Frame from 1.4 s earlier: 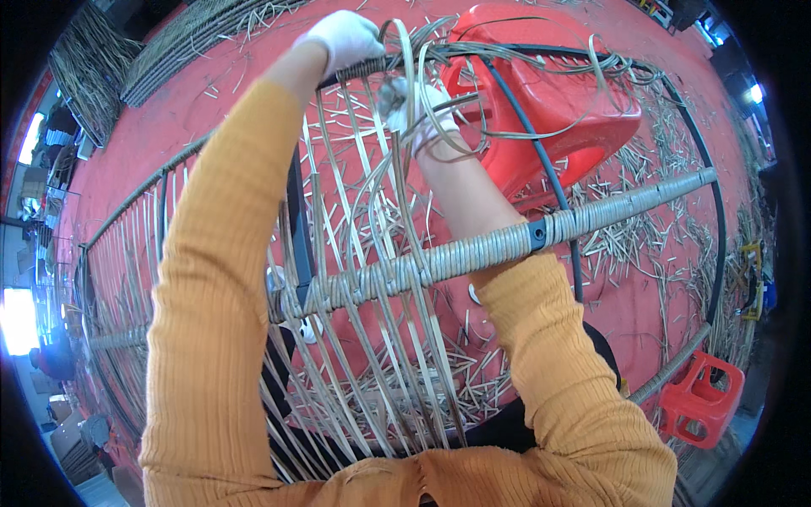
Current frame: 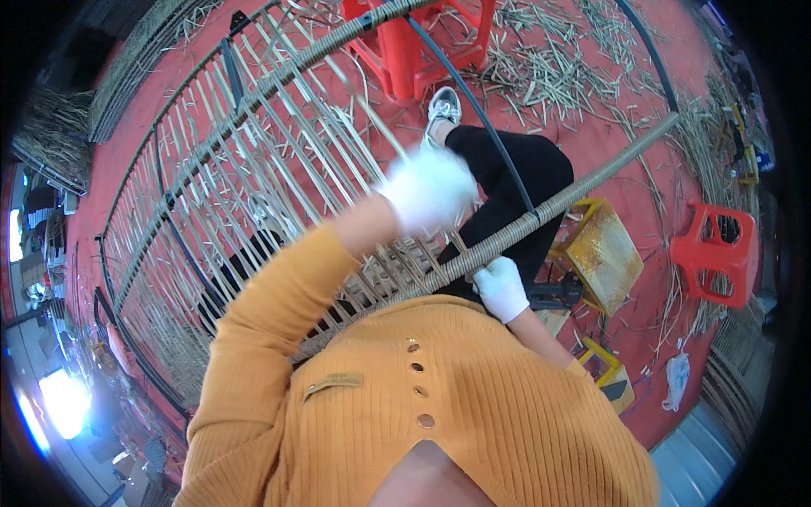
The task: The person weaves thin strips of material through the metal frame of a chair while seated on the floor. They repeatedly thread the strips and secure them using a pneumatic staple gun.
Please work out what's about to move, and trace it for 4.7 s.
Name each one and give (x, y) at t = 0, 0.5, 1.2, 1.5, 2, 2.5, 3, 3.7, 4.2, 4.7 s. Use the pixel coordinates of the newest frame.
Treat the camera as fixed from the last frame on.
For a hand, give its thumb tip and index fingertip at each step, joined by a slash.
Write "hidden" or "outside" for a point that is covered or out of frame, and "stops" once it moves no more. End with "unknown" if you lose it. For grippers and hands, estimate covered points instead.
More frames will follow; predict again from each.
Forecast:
metal chair frame with woven strips: (272, 165) (298, 166) (284, 154) (287, 150) (306, 130) (318, 149) (302, 154) (306, 149) (292, 155) (297, 146)
black pneumatic staple gun: (553, 294) (553, 294) (553, 294) (553, 294) (553, 294) (553, 294) (544, 298) (614, 242) (371, 7) (371, 9)
short flat rattan strip: (450, 234) (400, 167) (390, 137) (391, 137) (399, 164) (359, 167) (364, 172) (405, 148) (427, 136) (424, 140)
left hand: (454, 203)/(456, 197) (306, 54)/(308, 42) (304, 59)/(297, 61) (319, 56)/(316, 55) (325, 64)/(332, 69) (289, 55)/(289, 66) (295, 52)/(293, 61) (324, 39)/(326, 41) (337, 39)/(334, 46) (327, 35)/(328, 45)
right hand: (470, 267)/(467, 273) (471, 284)/(468, 299) (288, 18)/(292, 29) (290, 27)/(293, 40) (328, 62)/(327, 66) (519, 276)/(521, 275) (539, 276)/(529, 280) (608, 272)/(613, 259) (377, 22)/(390, 22) (390, 31)/(404, 35)

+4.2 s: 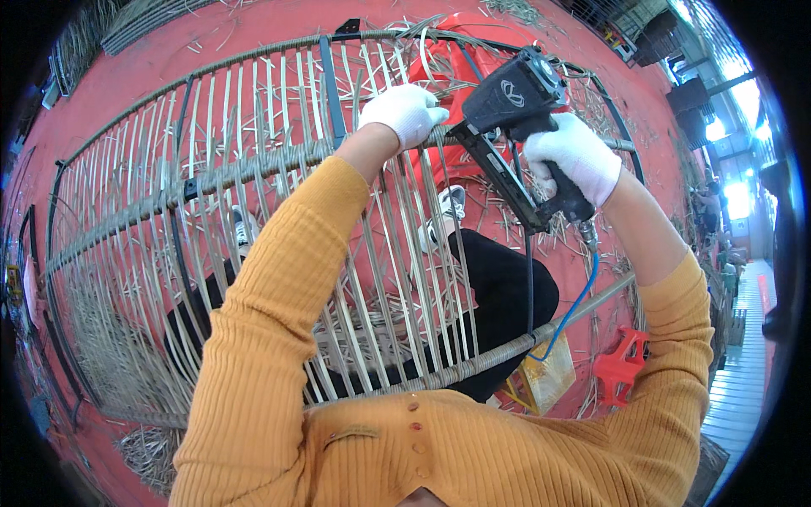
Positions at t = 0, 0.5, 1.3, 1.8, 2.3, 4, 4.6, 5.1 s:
metal chair frame with woven strips: (342, 203) (355, 197) (354, 184) (347, 174) (336, 208) (334, 206) (329, 208) (336, 210)
black pneumatic staple gun: (520, 127) (527, 136) (552, 349) hidden hidden hidden hidden hidden
long looping rattan strand: (424, 44) (424, 44) (424, 44) (418, 39) (400, 46) (397, 66) (404, 49) (401, 46)
short flat rattan strip: (456, 234) (455, 238) (428, 239) (424, 234) stops
left hand: (445, 116)/(430, 117) (442, 108)/(428, 113) (424, 126)/(406, 137) (388, 45)/(377, 34) (389, 3)/(383, 15) (386, 39)/(377, 35) (383, 40)/(386, 32) (390, 28)/(384, 32)
right hand: (524, 149)/(531, 155) (539, 171)/(546, 180) (555, 355)/(570, 347) (419, 187)/(417, 187) (386, 45)/(383, 37) (406, 208)/(407, 205) (388, 39)/(385, 47) (408, 46)/(396, 48)

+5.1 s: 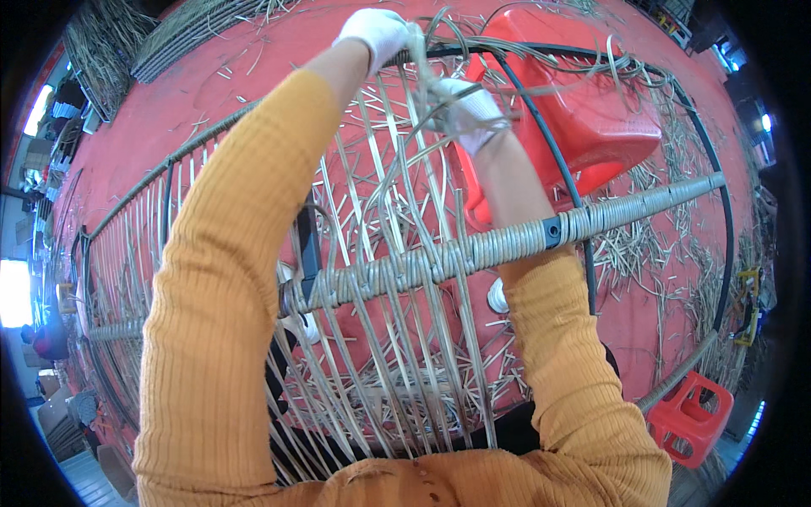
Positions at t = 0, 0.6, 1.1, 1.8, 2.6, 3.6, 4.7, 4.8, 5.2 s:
metal chair frame with woven strips: (374, 279) (367, 246) (369, 285) (380, 323) (374, 292) (390, 279) (400, 292) (397, 294) (393, 295)
black pneumatic staple gun: hidden hidden (612, 503) (612, 503) (612, 503) (612, 503) (683, 413) (663, 379) (607, 304)
long looping rattan strand: (431, 70) (416, 75) (418, 57) stops
short flat rattan strip: hidden hidden (514, 373) (486, 324) (495, 323) (486, 344) (513, 317) (519, 316) (527, 315)
left hand: (415, 43)/(409, 48) (397, 62)/(413, 41) (495, 411)/(491, 405) (483, 215)/(494, 192) (451, 201)/(437, 188) (470, 210)/(459, 216) (495, 179)/(473, 183) (496, 177)/(475, 181) (496, 176)/(480, 174)
right hand: (441, 68)/(427, 71) (440, 175)/(436, 176) (536, 444)/(536, 438) (510, 455)/(500, 456) (460, 120)/(462, 139) (460, 167)/(465, 157) (676, 398)/(673, 398) (650, 347)/(652, 356) (604, 274)/(608, 277)

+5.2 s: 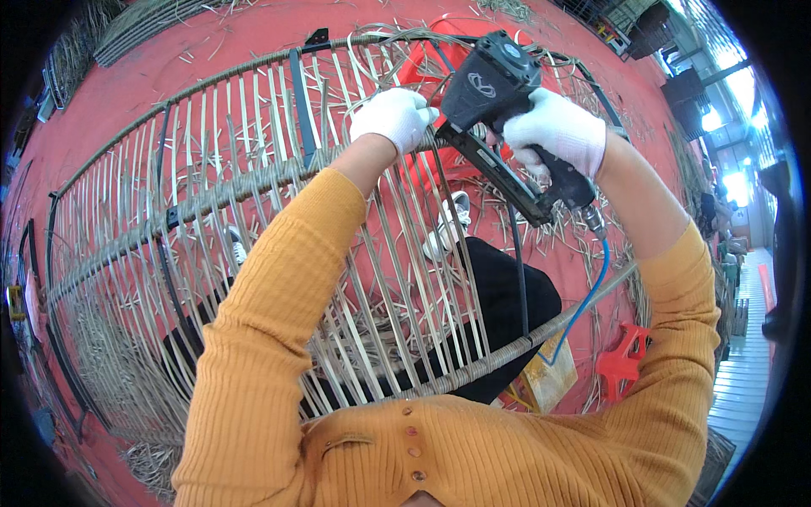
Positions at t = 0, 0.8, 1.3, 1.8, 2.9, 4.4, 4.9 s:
metal chair frame with woven strips: (355, 209) (352, 196) (340, 179) (340, 179) (340, 210) (325, 216) (319, 207)
black pneumatic staple gun: (501, 114) (569, 361) hidden hidden hidden hidden hidden
short flat rattan strip: (463, 241) (446, 236) (433, 218) stops
left hand: (433, 113)/(421, 116) (408, 119)/(400, 123) (368, 101)/(365, 98) (385, 98)/(381, 89) (373, 28)/(368, 34) (365, 38)/(355, 37) (372, 42)/(368, 38)
right hand: (507, 139)/(512, 145) (555, 374)/(564, 364) (499, 255)/(490, 244) (420, 26)/(421, 10) (381, 62)/(371, 65) (370, 49)/(361, 50) (419, 271)/(424, 273)

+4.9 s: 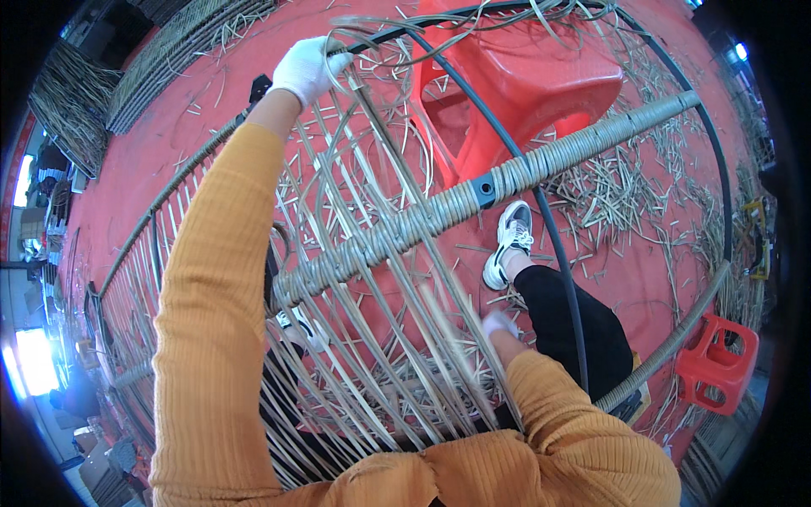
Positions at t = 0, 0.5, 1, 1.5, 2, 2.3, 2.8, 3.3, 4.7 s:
metal chair frame with woven strips: (355, 253) (359, 263) (354, 266) (375, 261) (343, 234) (343, 234) (343, 234) (354, 255) (366, 260)
short flat rattan strip: hidden hidden hidden hidden (504, 305) (539, 375) (493, 299) (494, 303) (521, 307)
left hand: (345, 58)/(342, 53) (349, 61)/(344, 46) (352, 50)/(355, 42) (355, 43)/(334, 50) (494, 338)/(494, 330) (526, 399)/(526, 394) (509, 238)/(515, 219) (403, 174)/(403, 157) (440, 162)/(444, 186)
right hand: (480, 299)/(487, 298) (360, 59)/(352, 62) (360, 66)/(349, 70) (358, 67)/(362, 65) (511, 349)/(506, 347) (577, 418)/(575, 409) (544, 423)/(536, 425) (570, 448)/(561, 459) (454, 213)/(432, 188)

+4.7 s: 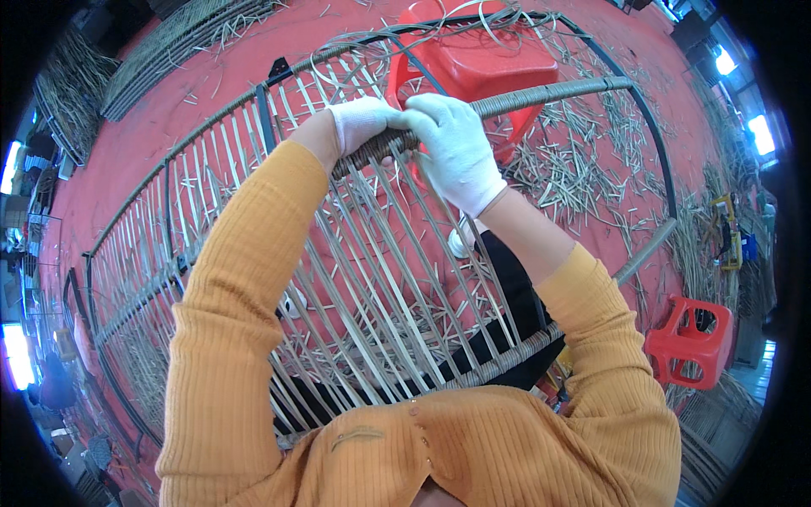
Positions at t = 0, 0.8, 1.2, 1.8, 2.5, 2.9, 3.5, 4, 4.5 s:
metal chair frame with woven strips: (348, 209) (375, 219) (348, 212) (346, 220) (349, 212) (349, 212) (390, 198) (377, 224) (308, 249)
black pneumatic staple gun: hidden (585, 358) (606, 362) (443, 104) (677, 303) (600, 343) (598, 372) stops
short flat rattan strip: (479, 247) (451, 240) (469, 234) (493, 223) (487, 231) (459, 236) hidden hidden hidden
left hand: (410, 119)/(413, 139) (400, 113)/(397, 116) (400, 105)/(394, 110) (411, 106)/(404, 111) (395, 90)/(390, 97) (260, 149)/(250, 157) (202, 107)/(207, 89) (201, 89)/(189, 107) (141, 137)/(143, 127)
right hand: (419, 147)/(404, 125) (598, 345)/(613, 343) (607, 354)/(607, 355) (487, 122)/(500, 133) (681, 311)/(678, 318) (588, 361)/(602, 347) (635, 252)/(631, 247) (610, 285)/(603, 278) (585, 325)/(576, 312)

